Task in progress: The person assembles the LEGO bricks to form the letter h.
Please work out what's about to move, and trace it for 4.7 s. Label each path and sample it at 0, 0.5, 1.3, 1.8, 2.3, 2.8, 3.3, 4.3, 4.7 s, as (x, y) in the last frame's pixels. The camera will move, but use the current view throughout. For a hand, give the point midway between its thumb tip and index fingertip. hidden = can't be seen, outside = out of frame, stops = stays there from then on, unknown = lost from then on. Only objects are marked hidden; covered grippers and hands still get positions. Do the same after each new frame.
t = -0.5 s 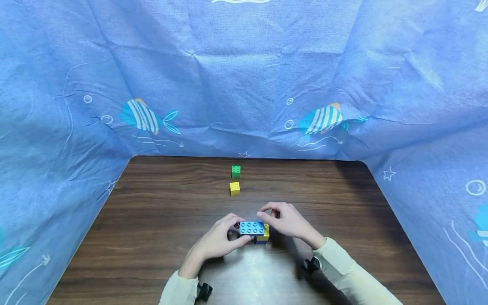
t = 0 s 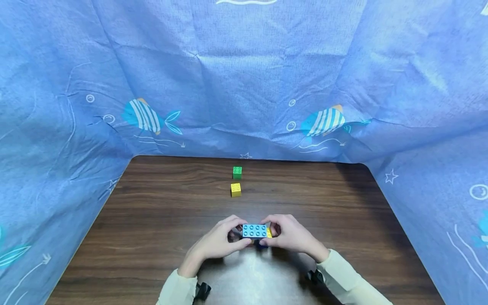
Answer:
LEGO assembly with light blue brick: (255, 233) (265, 233) (268, 232) stops
yellow square LEGO brick: (236, 190) (236, 190) (236, 190) (238, 188) (257, 201) (263, 218) stops
left hand: (249, 232) (232, 185) (238, 190) (240, 189) (258, 204) (265, 222) (266, 224) stops
right hand: (259, 236) (269, 236) (274, 235) stops

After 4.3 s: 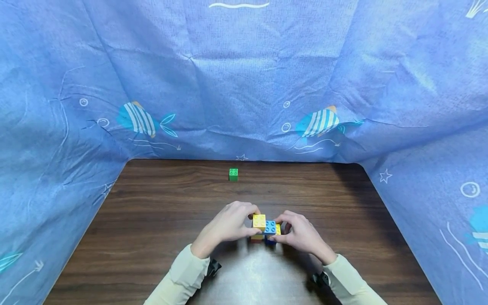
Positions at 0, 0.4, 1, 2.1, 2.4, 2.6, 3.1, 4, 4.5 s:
green square LEGO brick: (233, 175) (233, 175) (233, 175) (233, 175) (233, 175) (236, 174) (234, 177) (260, 205) (261, 213)
left hand: (261, 228) (261, 229) (259, 232) (236, 168) (236, 171) (235, 173) (234, 178) (262, 207) (263, 216)

